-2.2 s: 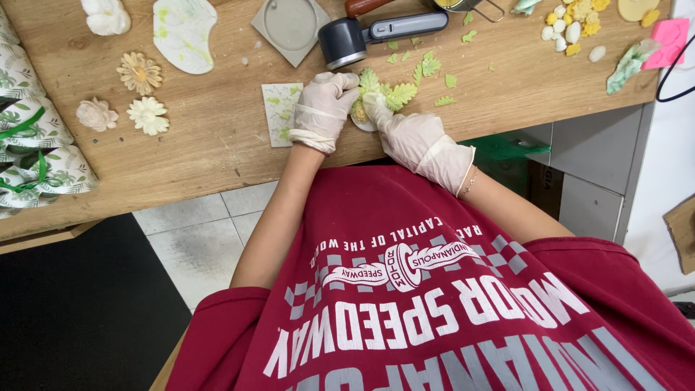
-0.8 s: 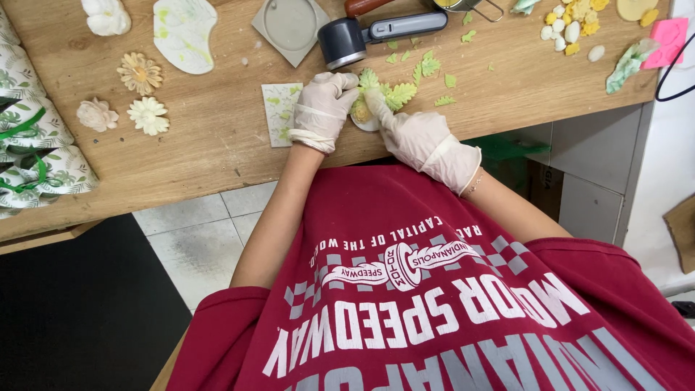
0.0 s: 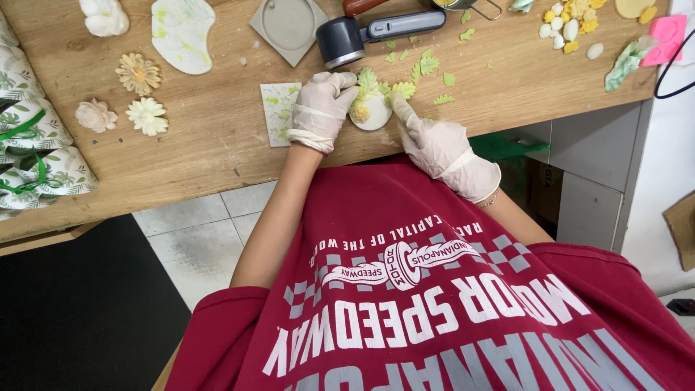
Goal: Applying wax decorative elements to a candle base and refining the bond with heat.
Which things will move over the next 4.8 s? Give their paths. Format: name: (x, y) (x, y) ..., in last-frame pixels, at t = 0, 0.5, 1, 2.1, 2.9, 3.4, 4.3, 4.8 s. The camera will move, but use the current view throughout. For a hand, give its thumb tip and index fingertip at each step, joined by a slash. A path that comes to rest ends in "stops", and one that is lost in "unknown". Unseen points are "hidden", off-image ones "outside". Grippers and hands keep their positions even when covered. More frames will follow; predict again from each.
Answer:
dark handheld heat blower: (367, 34) (367, 34) (367, 34) (357, 37) (401, 73) (421, 132) (417, 137) (417, 137)
left hand: (357, 92)/(354, 80) (356, 88)/(353, 79) (327, 90)/(324, 88) (301, 148)/(296, 139) (337, 117)/(326, 95) (364, 103)/(341, 73) stops
right hand: (405, 133)/(397, 92) (403, 129)/(398, 89) (404, 127)/(400, 89) (385, 27)/(375, 4) (415, 103)/(423, 65) (413, 140)/(435, 116) (409, 145)/(428, 123) (409, 145)/(428, 123)

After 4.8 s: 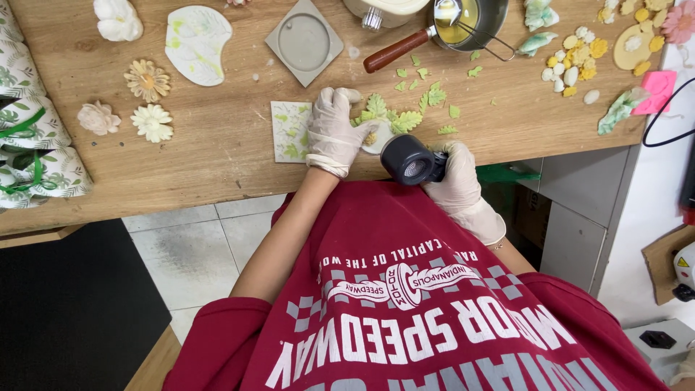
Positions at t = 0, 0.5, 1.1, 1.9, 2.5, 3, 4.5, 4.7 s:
dark handheld heat blower: (424, 163) (426, 157) (426, 165) (457, 144) (455, 148) stops
left hand: (376, 126)/(355, 97) (303, 134)/(291, 123) (333, 172)/(325, 142) (358, 141)/(349, 120) (379, 119)/(376, 102) (378, 116)/(376, 103) (381, 123)/(378, 111) (379, 125)/(374, 105)
right hand: (415, 170)/(436, 151) (418, 165)/(442, 147) (421, 170)/(443, 156) (447, 155)/(473, 142) (447, 163)/(475, 146) (449, 161)/(473, 146) (444, 162)/(471, 147) (443, 162)/(470, 148)

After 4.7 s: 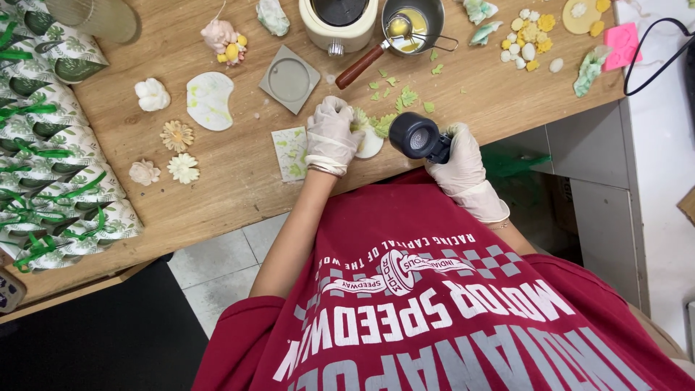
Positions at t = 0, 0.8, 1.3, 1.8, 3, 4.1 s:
dark handheld heat blower: (428, 141) (426, 143) (424, 143) (424, 143) (413, 148) (412, 149)
left hand: (362, 136)/(352, 120) (363, 142)/(354, 131) (362, 136)/(356, 130) (361, 134)/(356, 128) (358, 138)/(336, 109) (356, 138)/(336, 112)
right hand: (426, 155)/(445, 136) (425, 155)/(444, 135) (426, 156)/(442, 137) (424, 156)/(440, 136) (414, 156)/(430, 138) (413, 158)/(428, 140)

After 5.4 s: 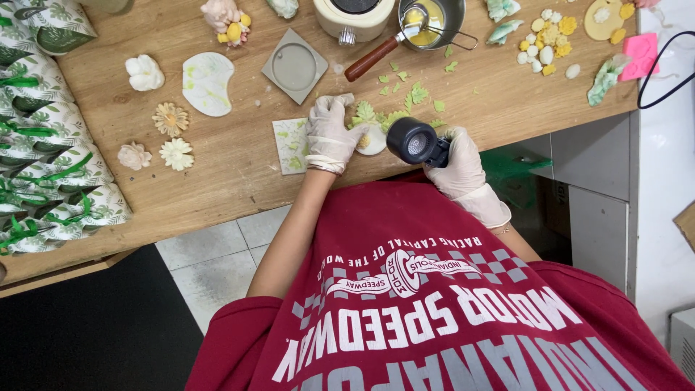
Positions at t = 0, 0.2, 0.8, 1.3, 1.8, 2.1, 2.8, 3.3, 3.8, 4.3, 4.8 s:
small green wax leaf: hidden hidden hidden hidden hidden hidden (334, 165) (334, 165) (335, 167) (353, 139) (373, 108)
left hand: (367, 130)/(350, 98) (367, 130)/(351, 99) (361, 116)/(342, 95) (368, 129)/(353, 98) (366, 132)/(350, 100) (365, 131)/(348, 101) (334, 131)/(324, 117) (345, 174)/(325, 154) (345, 176)/(334, 162) (366, 125)/(365, 115) (371, 107)/(376, 102)

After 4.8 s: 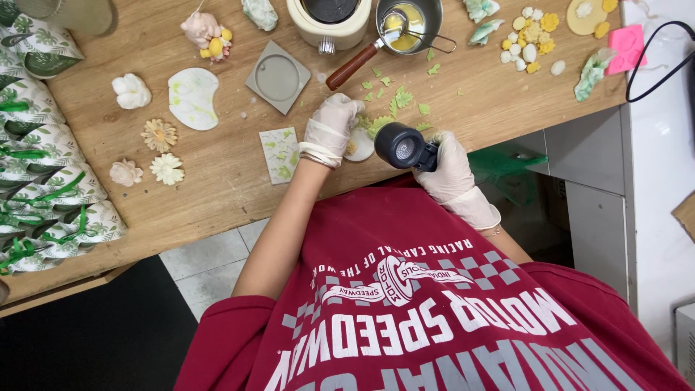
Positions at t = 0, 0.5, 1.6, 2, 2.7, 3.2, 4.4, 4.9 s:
dark handheld heat blower: (413, 151) (413, 151) (315, 160) (300, 146) (260, 138) (229, 156) (220, 168) (220, 168)
metal spoon with wire handle: (421, 36) (421, 36) (421, 36) (421, 36) (410, 3) (436, 8) (442, 35) (417, 91)
left hand: (358, 117)/(362, 111) (356, 115)/(362, 102) (342, 165)/(329, 152) (316, 154)/(298, 129) (278, 143)/(250, 135) (240, 155)/(218, 151) (355, 128)/(348, 97) (362, 125)/(358, 106)
right hand: (413, 162)/(430, 144) (414, 162)/(429, 144) (395, 142)/(401, 123) (426, 49)/(455, 26) outside (445, 3)/(440, 0) (476, 25)/(467, 27) (450, 81)/(441, 81)

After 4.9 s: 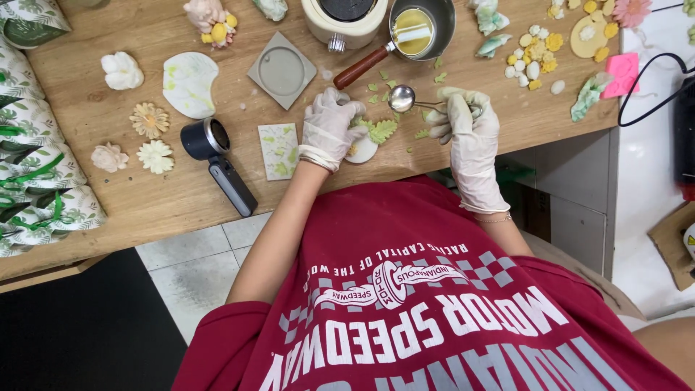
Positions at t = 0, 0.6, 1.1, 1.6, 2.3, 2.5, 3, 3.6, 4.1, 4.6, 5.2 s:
metal spoon with wire handle: (424, 104) (426, 79) (381, 131) (369, 135) (411, 90) (438, 43) (432, 42) stops
left hand: (363, 133)/(361, 113) (355, 125)/(346, 123) (296, 146)/(289, 140) (304, 147)/(300, 140) (346, 132)/(347, 121) (354, 126)/(355, 117) (355, 124)/(358, 115) (351, 122)/(350, 110) (350, 125)/(349, 112) (346, 134)/(343, 115) (356, 137)/(344, 104)
right hand: (458, 98)/(448, 97) (461, 74)/(451, 73) (386, 128)/(388, 129) (365, 135)/(374, 136) (434, 78)/(431, 84) (471, 19)/(463, 28) (455, 53)/(481, 29) (355, 130)/(361, 120) stops

